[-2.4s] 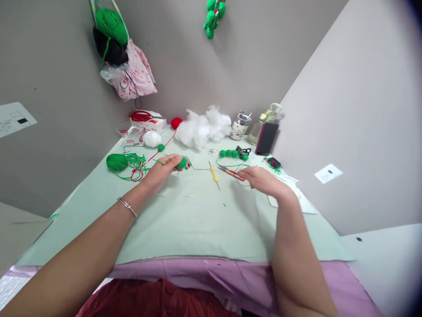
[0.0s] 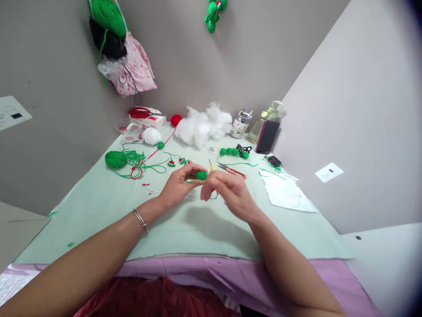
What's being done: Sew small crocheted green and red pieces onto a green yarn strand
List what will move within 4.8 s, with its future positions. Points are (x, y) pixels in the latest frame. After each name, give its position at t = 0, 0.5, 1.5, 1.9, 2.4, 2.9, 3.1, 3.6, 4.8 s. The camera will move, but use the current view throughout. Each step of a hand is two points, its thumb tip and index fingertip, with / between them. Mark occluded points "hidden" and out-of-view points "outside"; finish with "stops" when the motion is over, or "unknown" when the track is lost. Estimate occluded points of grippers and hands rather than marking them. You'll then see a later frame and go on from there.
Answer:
green crocheted ball: (201, 175) (186, 156) (195, 161) (196, 162) (197, 164) (198, 165) (198, 165) (199, 168) (195, 173)
sewing needle: hidden (216, 179) (201, 174) (199, 173) (200, 172) (199, 173) (199, 173) (198, 175) (266, 149)
black thread: (214, 195) (197, 201) (195, 199) (195, 200) (195, 200) (195, 199) (195, 199) (195, 198) (196, 191)
left hand: (206, 182)/(206, 174) (192, 162)/(187, 154) (195, 165)/(197, 155) (195, 167)/(198, 156) (197, 168)/(200, 158) (198, 169)/(202, 160) (197, 168)/(202, 160) (198, 171)/(202, 165) (197, 179)/(199, 171)
right hand: (211, 180)/(207, 197) (218, 190)/(207, 177) (205, 175)/(196, 177) (203, 177)/(197, 181) (204, 177)/(198, 182) (202, 178)/(195, 178) (202, 179)/(195, 180) (197, 179)/(200, 182) (268, 147)/(265, 153)

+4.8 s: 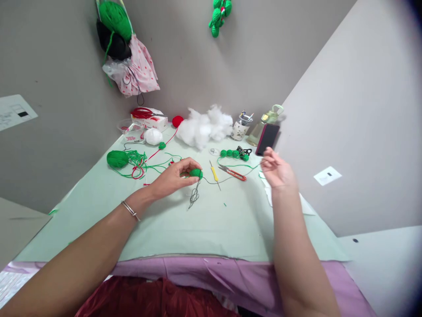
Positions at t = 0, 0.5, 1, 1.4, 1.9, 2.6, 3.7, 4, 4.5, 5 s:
sewing needle: (266, 151) hidden hidden hidden (231, 162) (205, 174) stops
black thread: (196, 192) (210, 172) (216, 179) (200, 186) (225, 183) (211, 194) (208, 189) (207, 188) stops
left hand: (199, 179)/(201, 172) (198, 176)/(200, 169) (197, 181)/(201, 175) (199, 178)/(204, 170) (198, 177)/(202, 170) (199, 177)/(204, 169) (195, 166)/(200, 163) stops
right hand: (268, 150)/(265, 156) (235, 160)/(231, 170) (281, 152)/(270, 158) (209, 182)/(201, 192) (239, 156)/(233, 163) (208, 174)/(203, 182) (209, 172)/(208, 176) (207, 176)/(205, 179) (204, 180)/(203, 182) (203, 176)/(202, 178)

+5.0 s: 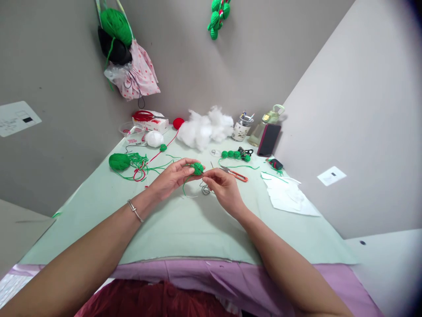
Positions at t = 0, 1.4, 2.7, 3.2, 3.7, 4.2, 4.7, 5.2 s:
green crocheted ball: (198, 168) (193, 172) (191, 171) (194, 171) (198, 173) (198, 172) (200, 175) (201, 176)
sewing needle: (202, 174) (234, 158) hidden (228, 162) (211, 173) (210, 174) stops
black thread: (205, 189) (202, 188) (214, 186) (224, 187) (217, 194) (212, 195) stops
left hand: (196, 168)/(201, 165) (195, 170)/(202, 170) (194, 169)/(202, 170) (195, 168)/(198, 169) (199, 176)/(202, 169) (198, 177)/(201, 168) (199, 180)/(203, 172) (201, 182)/(204, 173)
right hand: (204, 178)/(203, 180) (241, 158)/(237, 159) (229, 161)/(229, 172) (233, 161)/(228, 167) (216, 174)/(215, 178) (217, 176)/(213, 180) (212, 178)/(212, 182) (211, 178)/(210, 182)

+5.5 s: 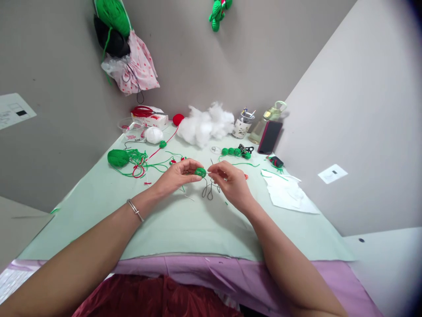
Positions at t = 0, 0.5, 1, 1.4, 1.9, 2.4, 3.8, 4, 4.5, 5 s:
green crocheted ball: (200, 173) (199, 176) (173, 153) (194, 170) (182, 159) (188, 159) (191, 163) (189, 162) (196, 164) (205, 171)
sewing needle: (207, 171) (203, 173) (305, 151) hidden hidden hidden hidden hidden hidden hidden
black thread: (210, 190) (207, 190) (222, 156) (201, 180) (234, 188) (235, 202) (197, 198) (190, 189) (206, 202) (206, 203)
left hand: (203, 179)/(203, 170) (204, 181)/(199, 177) (178, 156)/(172, 147) (197, 175)/(198, 165) (187, 164)/(185, 154) (194, 166)/(187, 155) (195, 169)/(193, 159) (193, 168)/(191, 160) (198, 172)/(196, 158) (205, 180)/(211, 165)
right hand: (213, 174)/(210, 175) (208, 176)/(203, 179) (306, 144)/(303, 153) (200, 175)/(199, 175) (277, 201)/(272, 201) (239, 171)/(242, 187) (191, 192)/(194, 199) (188, 208)/(192, 214) (207, 173)/(204, 184) (209, 168)/(207, 183)

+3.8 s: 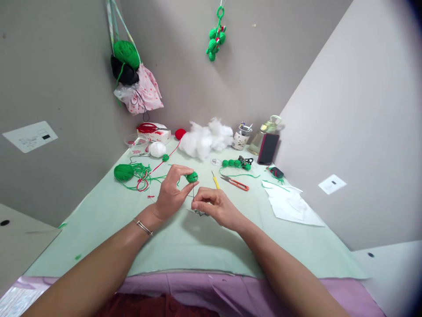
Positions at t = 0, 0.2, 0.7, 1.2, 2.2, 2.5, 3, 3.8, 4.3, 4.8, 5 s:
green crocheted ball: (192, 177) (190, 176) (196, 178) (206, 184) (198, 178) (196, 173) (197, 174) (195, 174) (199, 178) (201, 185) (195, 181)
sewing needle: hidden hidden hidden hidden (201, 186) (194, 192) (208, 181) (205, 183) (204, 183) (208, 183) hidden
black thread: (198, 210) (191, 202) (207, 214) (207, 215) (207, 214) (201, 214) (198, 209) (196, 209) (196, 210) (197, 212) (206, 193)
left hand: (196, 182)/(194, 173) (194, 181)/(192, 174) (199, 185)/(197, 172) (205, 192)/(211, 178) (201, 185)/(200, 174) (196, 176)/(195, 169) (198, 180)/(197, 171) (198, 179)/(196, 169) (203, 184)/(200, 175) (203, 192)/(206, 183) (195, 187)/(199, 178)
right hand: (192, 205)/(195, 212) (190, 222)/(194, 227) (207, 186)/(205, 196) (209, 181)/(207, 195) (201, 192)/(200, 197) (199, 198)/(194, 201) (213, 185)/(207, 182) (210, 187)/(207, 191) (205, 186)/(207, 185) (210, 182)/(209, 185) (301, 153)/(298, 159)

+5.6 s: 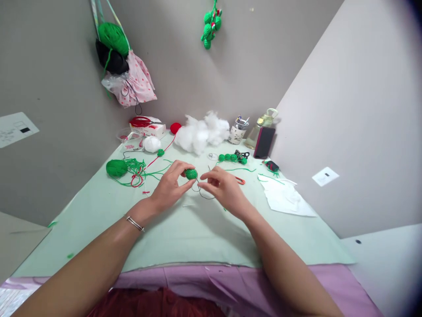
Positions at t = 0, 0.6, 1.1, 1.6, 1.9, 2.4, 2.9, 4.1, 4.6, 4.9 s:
green crocheted ball: (191, 174) (191, 175) (196, 179) (194, 174) (193, 171) (191, 173) (192, 170) (191, 170) (187, 166) (188, 168)
sewing needle: hidden hidden (203, 179) (209, 171) (208, 171) (193, 182) (191, 198) (205, 170) (209, 170) (209, 171)
black thread: (203, 193) (237, 225) (202, 193) (209, 196) (207, 194) (190, 203) (192, 203) (212, 200) stops
left hand: (193, 180)/(196, 171) (192, 181)/(194, 170) (197, 185)/(200, 175) (196, 180)/(196, 170) (195, 178)/(193, 168) (194, 178)/(195, 168) (196, 177)/(195, 166) (193, 176)/(196, 163) (182, 165)/(192, 159) (190, 170)/(194, 164)
right hand: (199, 183)/(200, 181) (259, 184)/(257, 204) (206, 182)/(204, 186) (214, 172)/(208, 160) (213, 170)/(209, 172) (196, 182)/(192, 189) (196, 202)/(188, 209) (211, 177)/(206, 179) stops

